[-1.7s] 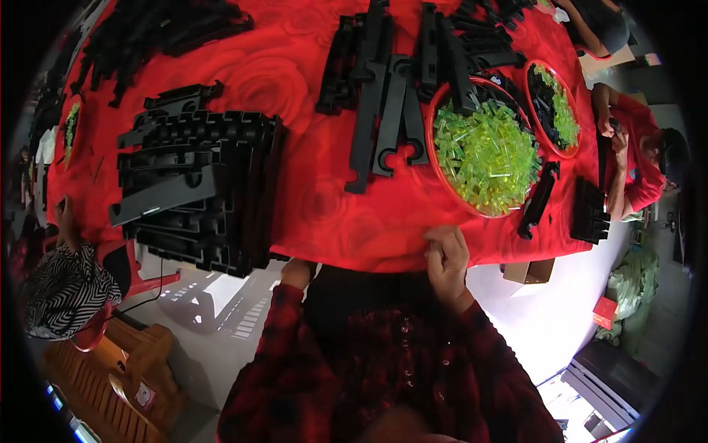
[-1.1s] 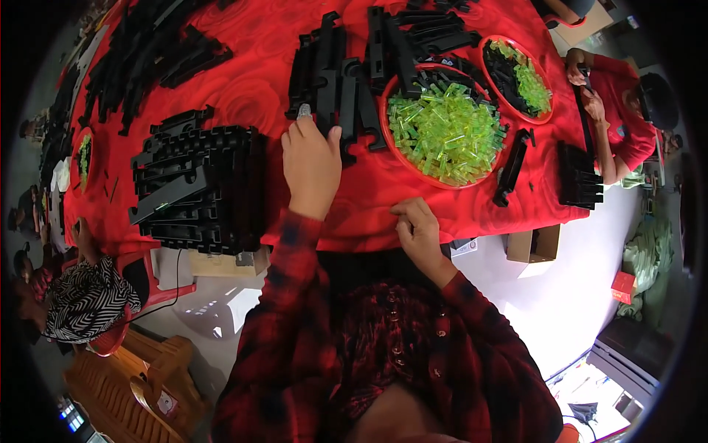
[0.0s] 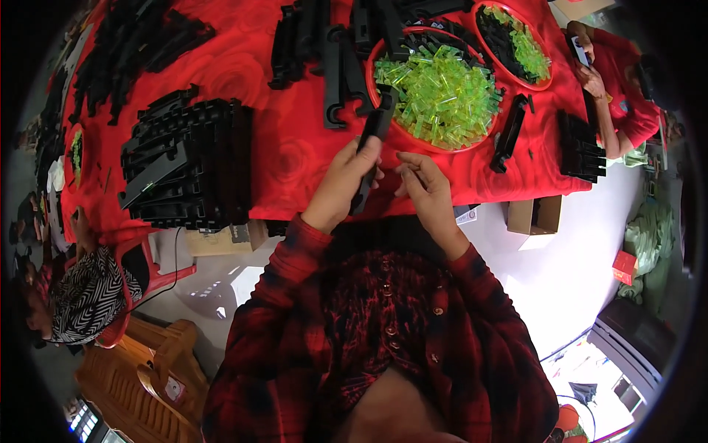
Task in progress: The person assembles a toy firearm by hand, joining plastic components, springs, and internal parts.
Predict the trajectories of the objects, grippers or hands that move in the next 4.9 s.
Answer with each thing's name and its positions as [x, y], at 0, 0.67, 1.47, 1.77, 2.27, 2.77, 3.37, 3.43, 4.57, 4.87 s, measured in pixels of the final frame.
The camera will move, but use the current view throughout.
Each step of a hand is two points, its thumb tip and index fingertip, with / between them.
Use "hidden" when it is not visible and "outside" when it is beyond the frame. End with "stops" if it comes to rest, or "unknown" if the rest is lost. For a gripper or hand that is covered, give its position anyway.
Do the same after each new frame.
long black plastic housing with notched ends: [372, 146] [392, 178] [354, 138] [340, 137] [366, 149] [373, 146] stops
left hand: [377, 148]/[383, 145] [369, 171]/[393, 163] [335, 143]/[357, 134] [321, 137]/[348, 132] [342, 153]/[369, 140] [353, 151]/[373, 138] [356, 151]/[367, 137] stops
right hand: [405, 171]/[401, 153] [437, 145]/[435, 136] [396, 197]/[405, 164] [403, 163]/[413, 134] [418, 126]/[437, 110] [391, 137]/[391, 117] [370, 143]/[371, 134] [370, 145]/[372, 136] [370, 147]/[371, 138] [369, 155]/[369, 139]

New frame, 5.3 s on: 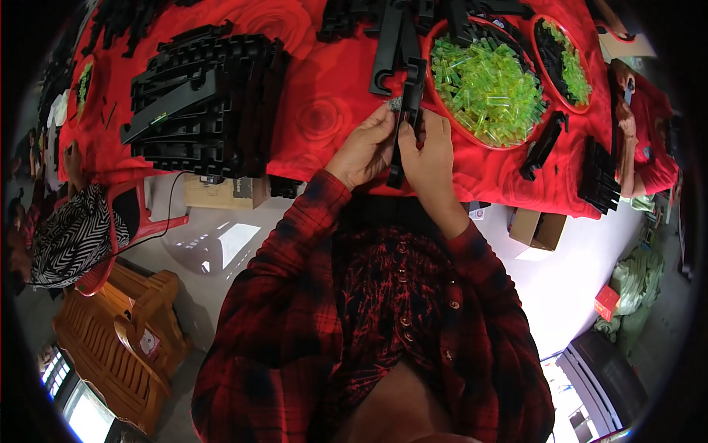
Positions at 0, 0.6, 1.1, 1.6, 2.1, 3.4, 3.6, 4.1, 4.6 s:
long black plastic housing with notched ends: [407, 120] [407, 125] [404, 124] [406, 124] [403, 124] [406, 127] [409, 127] [423, 155] [422, 163]
small translucent green tube: hidden hidden hidden hidden hidden [406, 125] [408, 124] [420, 155] [419, 162]
left hand: [390, 116]/[405, 102] [395, 120]/[407, 104] [387, 119]/[399, 104] [393, 123]/[403, 105] [386, 114]/[404, 106] [387, 116]/[412, 113] [391, 113]/[418, 116] [413, 134]/[433, 146] [409, 142]/[432, 154]
right hand: [405, 130]/[417, 111] [403, 127]/[416, 126] [402, 123]/[412, 124] [402, 124]/[413, 125] [403, 132]/[401, 128] [416, 145]/[418, 128] [433, 140]/[430, 120] [478, 126]/[483, 99] [481, 132]/[479, 109]

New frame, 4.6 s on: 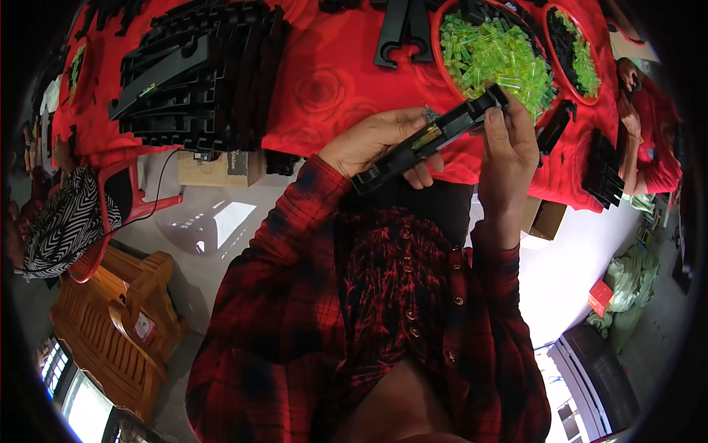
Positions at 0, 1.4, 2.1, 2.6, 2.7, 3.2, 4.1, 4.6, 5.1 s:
long black plastic housing with notched ends: [429, 140] [422, 145] [421, 148] [422, 147] [423, 147] [422, 147] [439, 152] stops
small translucent green tube: [426, 138] [420, 141] [421, 142] [422, 142] [422, 142] [422, 142] [438, 151] stops
left hand: [417, 116]/[440, 130] [397, 123]/[427, 104] [397, 132]/[427, 108] [400, 128]/[425, 108] [399, 129]/[425, 109] [402, 133]/[430, 110] [433, 171]/[455, 115] [430, 170]/[446, 142] [431, 171]/[429, 148]
right hand: [493, 111]/[492, 87] [489, 147]/[497, 125] [486, 145]/[494, 123] [486, 141]/[491, 122] [486, 141]/[490, 122] [483, 140]/[489, 121] [494, 146]/[502, 110] stops

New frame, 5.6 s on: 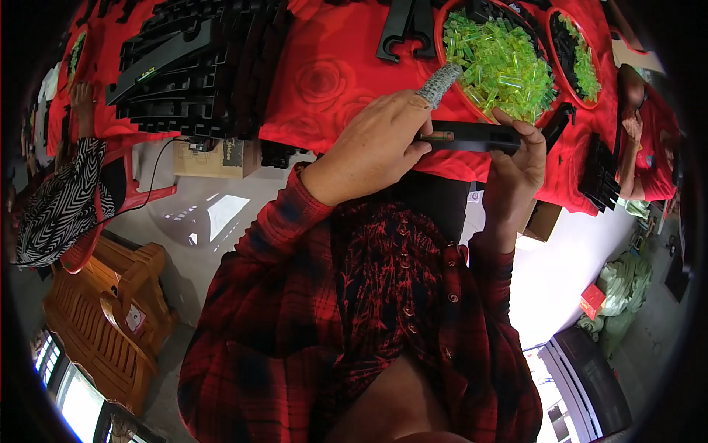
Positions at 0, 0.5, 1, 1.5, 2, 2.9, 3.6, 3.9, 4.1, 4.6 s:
long black plastic housing with notched ends: [442, 136] [442, 142] [418, 127] [401, 115] [403, 117] stops
left hand: [425, 148]/[425, 125] [425, 153]/[430, 119] [430, 152]/[440, 120] [408, 113]/[423, 102] [409, 113]/[426, 103] [407, 116]/[425, 109] unknown
right hand: [493, 149]/[518, 121] [496, 145]/[511, 115] [468, 115]/[468, 85] [455, 108]/[445, 86] [545, 31]/[553, 18] [513, 15]/[524, 19] [521, 30]/[522, 18] stops

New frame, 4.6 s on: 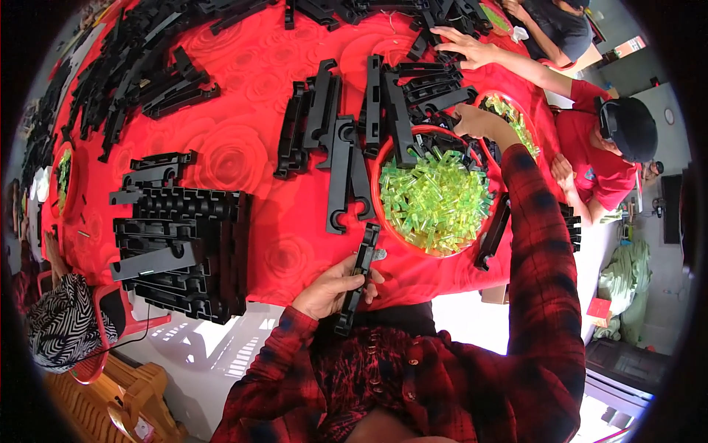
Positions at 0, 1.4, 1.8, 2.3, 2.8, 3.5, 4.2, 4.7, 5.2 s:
long black plastic housing with notched ends: [357, 279] [358, 279] [357, 278] [356, 281] [349, 271] [339, 287] [342, 315] [364, 337] [375, 347]
handful of small black plastic clips: hidden hidden hidden [474, 114] [462, 151] [370, 251] [372, 258] stops
left hand: [363, 276]/[379, 257] [363, 275]/[379, 255] [363, 274]/[379, 255] [362, 277]/[378, 257] [353, 266]/[365, 247] [346, 282]/[346, 270] [323, 300]/[357, 287] [370, 347]/[378, 319] [381, 353]/[388, 330]
right hand: [456, 134]/[453, 122] [457, 131]/[456, 125] [456, 126]/[459, 122] [467, 115]/[471, 116] [461, 140]/[453, 136] [376, 240]/[371, 224] [381, 274]/[389, 266] [386, 261]/[394, 254] [392, 262]/[400, 259]

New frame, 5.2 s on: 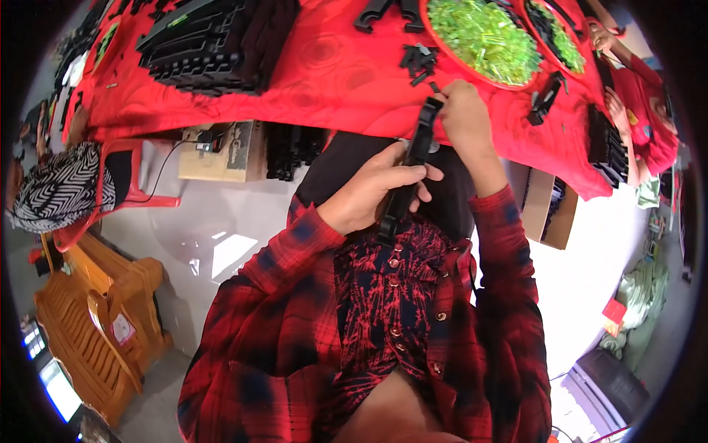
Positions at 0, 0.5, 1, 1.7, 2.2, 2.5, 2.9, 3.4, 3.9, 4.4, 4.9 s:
long black plastic housing with notched ends: [412, 169] [399, 161] [398, 165] [389, 156] [397, 166] [394, 166] [396, 165] [391, 165] [394, 166] stops
small black plastic clip: [436, 89] [452, 108] [439, 162] [427, 162] [436, 174] [433, 175] [430, 172] [422, 172] [432, 169] [423, 188] [428, 178]
left hand: [420, 170]/[430, 155] [406, 169]/[418, 147] [417, 166]/[421, 151] [419, 176]/[406, 143] [412, 163]/[417, 161] [380, 135]/[416, 161] [406, 162]/[418, 156] [412, 178]/[410, 153] [413, 177]/[414, 159] [422, 175]/[418, 157] [400, 151]/[415, 157]
right hand: [438, 96]/[448, 98] [454, 119]/[447, 114] [458, 165]/[452, 145] [456, 165]/[454, 145] [455, 161]/[444, 155] [456, 172]/[450, 158] [448, 176]/[446, 162] [455, 172]/[442, 157] [430, 177]/[428, 166] [428, 196]/[428, 185] [443, 169]/[437, 161]

